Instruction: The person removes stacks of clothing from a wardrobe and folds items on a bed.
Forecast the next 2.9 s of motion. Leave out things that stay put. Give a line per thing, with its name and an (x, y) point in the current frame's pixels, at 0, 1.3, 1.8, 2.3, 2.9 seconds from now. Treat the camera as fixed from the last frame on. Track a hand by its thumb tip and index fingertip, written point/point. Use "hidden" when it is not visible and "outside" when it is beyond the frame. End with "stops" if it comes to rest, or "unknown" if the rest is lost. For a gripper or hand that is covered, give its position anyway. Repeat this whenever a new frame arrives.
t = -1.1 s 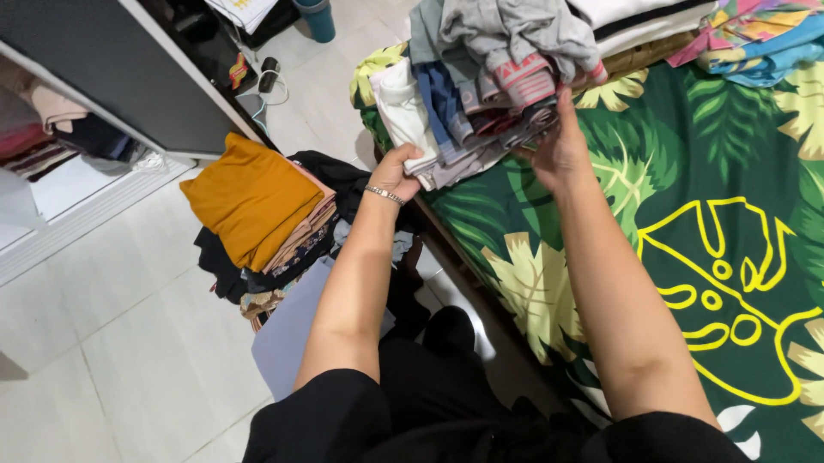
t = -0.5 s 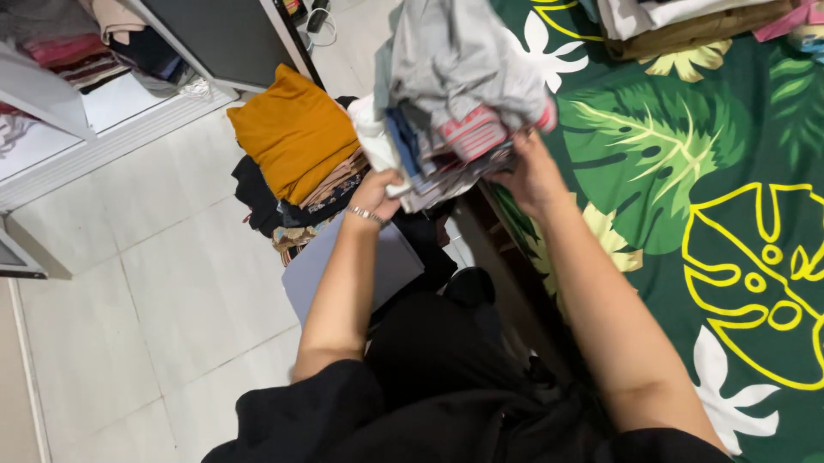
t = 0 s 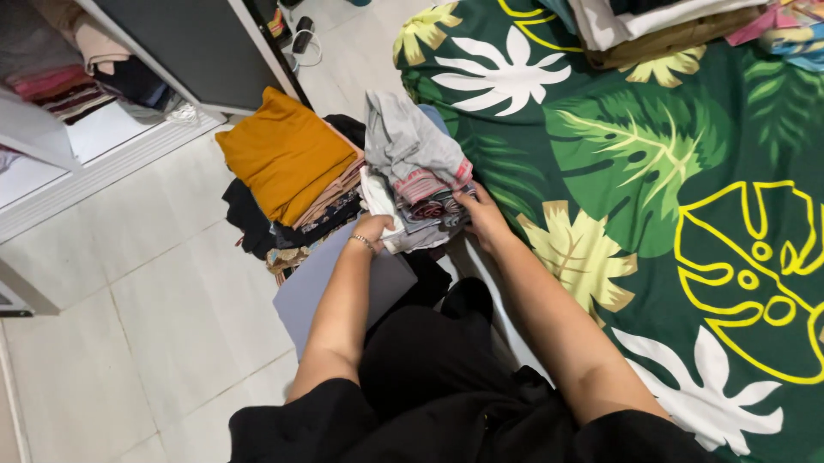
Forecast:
grey-topped stack of folded underwear and shorts: (415, 174) (500, 126) stops
stack of folded white, black and brown shirts: (663, 28) outside (639, 10) (558, 98) (571, 43)
left hand: (392, 224)/(394, 215) (585, 43)/(586, 42) (546, 132)/(544, 133) (471, 197)/(475, 181) (455, 49)/(458, 37)
right hand: (457, 194)/(465, 180) (651, 117)/(632, 101) (662, 119)/(636, 110) (637, 137)/(649, 115) (578, 152)/(598, 120)

